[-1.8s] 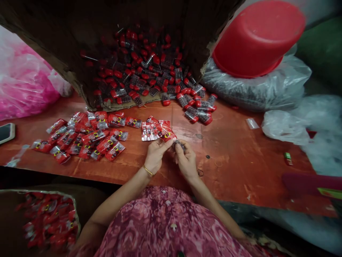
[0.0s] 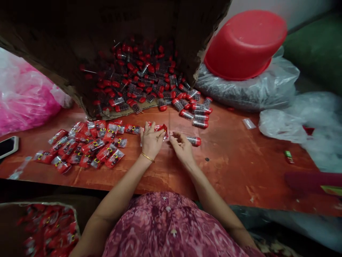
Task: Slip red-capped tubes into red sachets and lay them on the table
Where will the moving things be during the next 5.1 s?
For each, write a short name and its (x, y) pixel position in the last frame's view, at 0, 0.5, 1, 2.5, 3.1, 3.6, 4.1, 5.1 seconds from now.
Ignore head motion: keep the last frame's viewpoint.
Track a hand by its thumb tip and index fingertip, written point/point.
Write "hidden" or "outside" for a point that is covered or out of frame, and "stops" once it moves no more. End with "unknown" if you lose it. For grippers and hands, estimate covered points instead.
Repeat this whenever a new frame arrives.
red-capped tube: (193, 141) (193, 141) (193, 141) (179, 159) (173, 152) (170, 148) (164, 148) hidden
red printed sachet: (161, 130) (171, 139) (175, 136) (169, 150) (166, 142) (166, 140) (162, 143) hidden
left hand: (164, 133)/(165, 131) (168, 135)/(170, 139) (170, 136)/(173, 144) (170, 142)/(169, 148) (175, 148)/(173, 148) (170, 143)/(173, 152) (172, 147)/(170, 150) (127, 136)/(139, 134)
right hand: (170, 137)/(170, 134) (172, 137)/(171, 146) (178, 138)/(176, 147) (184, 162)/(178, 163) (180, 156)/(175, 152) (176, 152)/(171, 153) (170, 153)/(167, 154) (192, 127)/(193, 123)

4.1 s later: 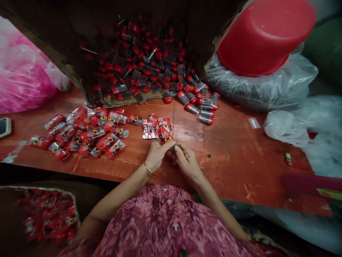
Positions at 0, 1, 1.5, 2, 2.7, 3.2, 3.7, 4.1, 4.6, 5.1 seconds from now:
red-capped tube: hidden (200, 121) (196, 138) (200, 137) (200, 137) (200, 137) (198, 143) (185, 154) (178, 142) (168, 136)
red printed sachet: hidden hidden hidden (168, 121) (172, 132) (175, 132) (173, 133) (177, 140) (172, 133) (166, 130)
left hand: (177, 142)/(174, 144) (128, 127)/(141, 125) (169, 126)/(171, 126) (170, 128)/(172, 124) (178, 133)/(173, 140) (173, 129)/(169, 132) (171, 130)/(168, 134) (176, 136)/(171, 142) (180, 140)/(175, 136) (172, 134)/(170, 135)
right hand: (174, 147)/(170, 148) (197, 123)/(197, 118) (190, 145)/(190, 139) (172, 129)/(169, 128) (178, 133)/(175, 143) (196, 138)/(206, 141) (199, 148)/(193, 143) (188, 151)/(181, 154) (183, 143)/(181, 142) (172, 142)/(174, 139)

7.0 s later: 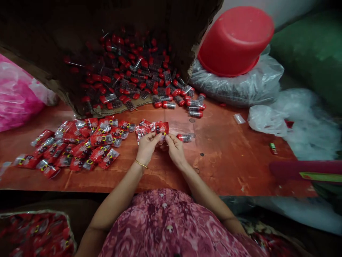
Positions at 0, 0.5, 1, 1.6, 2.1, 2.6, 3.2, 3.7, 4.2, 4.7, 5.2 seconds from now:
red-capped tube: (186, 138) (186, 138) (185, 142) (175, 152) (173, 155) (170, 152) (164, 143) (151, 140) (120, 144) stops
red printed sachet: (162, 131) (162, 135) (161, 138) (164, 143) (164, 144) (165, 143) (160, 138) (148, 135) (120, 143) (122, 145) (122, 145)
red-capped tube: hidden hidden hidden hidden hidden hidden hidden hidden (157, 100) (179, 129) (188, 134)
left hand: (163, 133)/(162, 138) (164, 136)/(161, 142) (161, 134)/(159, 137) (164, 138)/(163, 144) (163, 137)/(163, 144) (168, 145)/(163, 141) (168, 143)/(164, 141) (157, 140)/(155, 140) (127, 149)/(123, 150) (156, 133)/(158, 129) (159, 132)/(160, 130)
right hand: (166, 135)/(162, 140) (165, 138)/(163, 145) (189, 145)/(184, 142) (180, 151)/(174, 152) (177, 153)/(171, 154) (176, 151)/(169, 151) (173, 145)/(170, 143) (156, 143)/(158, 146) (154, 105)/(156, 97) (183, 136)/(180, 129) (173, 139)/(170, 136)

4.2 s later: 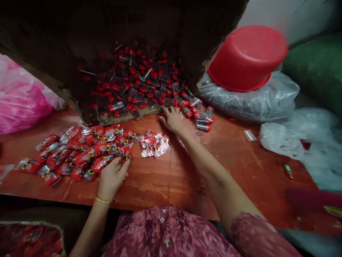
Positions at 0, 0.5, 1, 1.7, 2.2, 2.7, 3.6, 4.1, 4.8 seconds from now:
red-capped tube: (165, 111) (186, 142) (197, 151) (197, 151) (185, 156) (184, 159) (182, 166) (177, 163) (173, 168)
red printed sachet: hidden hidden (164, 139) (169, 154) (170, 158) (171, 160) (169, 157) (164, 154) (161, 153)
left hand: (131, 160)/(127, 160) (162, 146)/(164, 141) (166, 145)/(166, 142) (172, 156)/(167, 157) (168, 153)/(164, 157) (169, 155)/(167, 158) (178, 161)/(173, 158) (167, 152)/(163, 158) (161, 148)/(158, 155)
right hand: (161, 116)/(164, 107) (190, 150)/(187, 142) (180, 155)/(177, 151) (176, 157)/(170, 160) (189, 155)/(185, 150) unknown

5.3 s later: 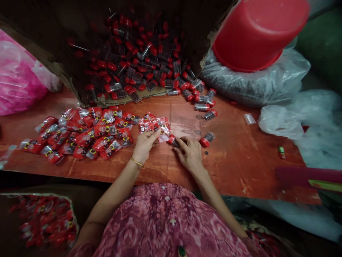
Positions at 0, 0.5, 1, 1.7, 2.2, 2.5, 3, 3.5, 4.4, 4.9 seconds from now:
red-capped tube: (175, 141) (175, 148) (172, 147) (169, 141) (168, 141) (163, 137) (110, 119) (109, 124) (130, 141) (130, 141)
red printed sachet: (162, 134) (165, 136) (165, 135) (162, 133) (164, 134) (160, 133) (109, 117) (107, 123) (130, 141) (130, 141)
red-capped tube: (207, 140) (207, 140) (207, 140) (207, 140) (207, 140) (207, 140) (207, 140) (204, 131) (208, 140) (208, 140)
left hand: (164, 129)/(161, 136) (165, 130)/(163, 139) (170, 137)/(167, 140) (171, 135)/(169, 137) (172, 137)/(175, 135) (168, 135)/(170, 139) (107, 114)/(117, 116) (102, 121)/(113, 113) (170, 134)/(166, 121) (170, 132)/(167, 121)
right hand: (175, 147)/(175, 138) (178, 156)/(177, 144) (176, 153)/(175, 141) (170, 148)/(171, 137) (174, 143)/(171, 145) (167, 147)/(168, 140) (170, 138)/(167, 138) (194, 134)/(195, 129) (172, 122)/(169, 118) (174, 122)/(171, 120)

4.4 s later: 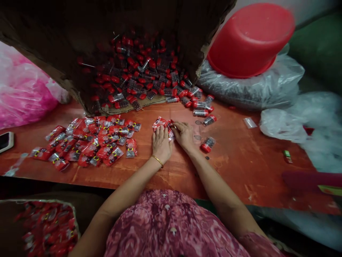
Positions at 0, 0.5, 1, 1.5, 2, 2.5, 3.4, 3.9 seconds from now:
red-capped tube: (208, 145) (208, 145) (208, 145) (208, 145) (204, 149) (199, 158) (186, 158) (184, 156)
red printed sachet: (168, 125) (170, 129) (173, 132) (177, 136) (174, 141) (174, 141) (172, 146) (174, 146)
left hand: (170, 140)/(166, 128) (170, 138)/(167, 128) (172, 133)/(173, 132) (180, 140)/(173, 143) (175, 138)/(172, 141) (172, 136)/(171, 140) (172, 138)/(170, 146) (175, 143)/(174, 144)
right hand: (172, 128)/(169, 124) (174, 128)/(171, 126) (175, 137)/(172, 138) (181, 142)/(176, 148) (206, 151)/(206, 141) (195, 163)/(196, 151) (181, 164)/(182, 151) (179, 161)/(181, 149)

